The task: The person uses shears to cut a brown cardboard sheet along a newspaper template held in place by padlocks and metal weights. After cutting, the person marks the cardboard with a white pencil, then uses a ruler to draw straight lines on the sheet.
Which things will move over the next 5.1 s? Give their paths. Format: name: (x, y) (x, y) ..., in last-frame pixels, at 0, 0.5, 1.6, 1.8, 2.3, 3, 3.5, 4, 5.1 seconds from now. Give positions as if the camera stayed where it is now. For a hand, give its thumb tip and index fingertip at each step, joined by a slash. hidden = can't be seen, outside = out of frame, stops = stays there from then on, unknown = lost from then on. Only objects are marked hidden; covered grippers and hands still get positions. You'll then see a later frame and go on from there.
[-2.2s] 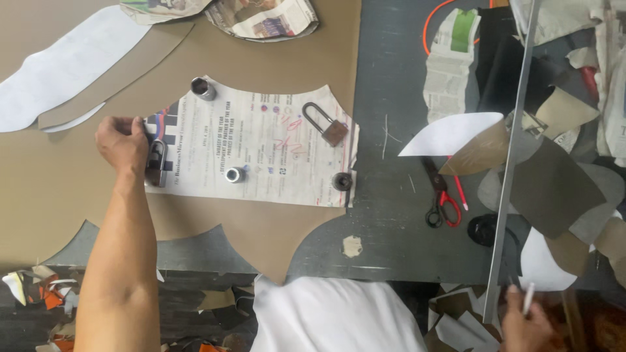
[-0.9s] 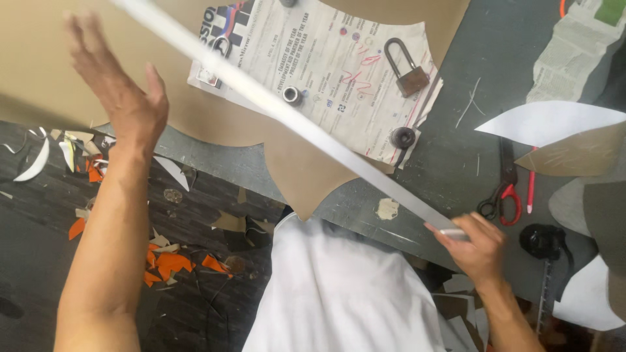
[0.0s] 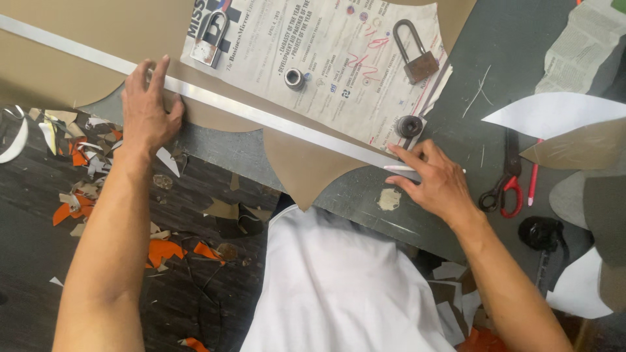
left hand: (178, 101)/(166, 59) (176, 96)/(179, 55) (171, 85)/(183, 65) (170, 87)/(183, 65) (169, 85)/(184, 64) (159, 82)/(184, 63) (159, 82)/(184, 65) (155, 82)/(184, 65) (160, 85)/(185, 67)

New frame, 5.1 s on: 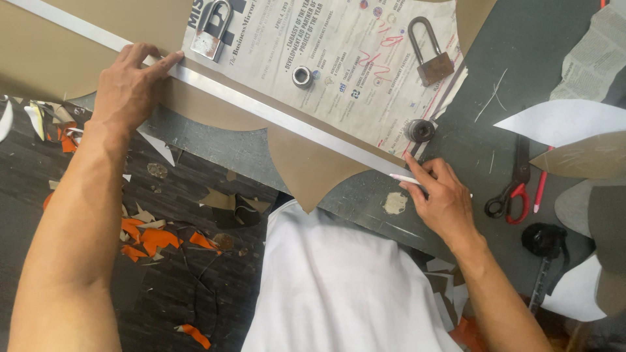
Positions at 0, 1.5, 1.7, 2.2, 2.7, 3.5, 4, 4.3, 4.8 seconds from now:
long metal ruler: (207, 85) (206, 81) (203, 79) (236, 96) stops
white pencil: (416, 182) (414, 182) (414, 180) (473, 151) (487, 5) outside outside outside outside
newspaper template: (325, 53) (325, 53) (325, 53) (325, 53) (327, 38) (338, 42) stops
left hand: (151, 77)/(178, 58) (158, 75)/(179, 55) (158, 73)/(179, 55) (157, 43)/(161, 23) outside outside outside outside outside
right hand: (402, 187)/(403, 156) (403, 187)/(405, 156) (402, 186)/(405, 154) (452, 144)/(455, 129) (467, 12)/(468, 13) (451, 12)/(465, 10) stops

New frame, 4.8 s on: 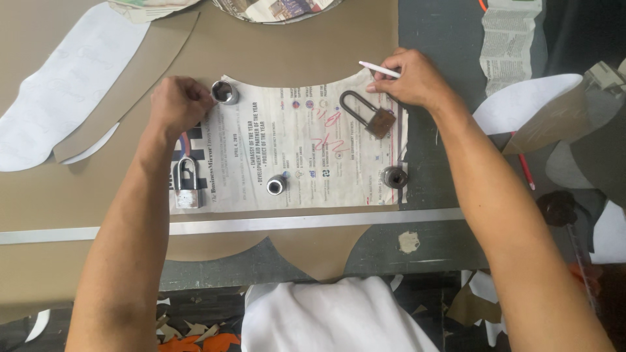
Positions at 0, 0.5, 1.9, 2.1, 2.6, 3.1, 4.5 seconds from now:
white pencil: (381, 69) (381, 71) (392, 122) (409, 189) (403, 195) (425, 228) (290, 213)
dark round metal weight: (394, 177) (394, 177) (394, 177) (390, 179) (389, 185) (395, 196) (395, 196)
left hand: (210, 103)/(207, 102) (206, 101)/(205, 101) (349, 204)/(349, 180) (369, 219)/(376, 198) (370, 229)/(392, 208) (380, 223)/(380, 205) (276, 216)/(259, 198)
right hand: (370, 91)/(378, 80) (369, 89)/(378, 80) (377, 143)/(380, 123) (392, 202)/(384, 172) (395, 199)/(385, 176) (411, 242)/(410, 206) (288, 218)/(273, 187)

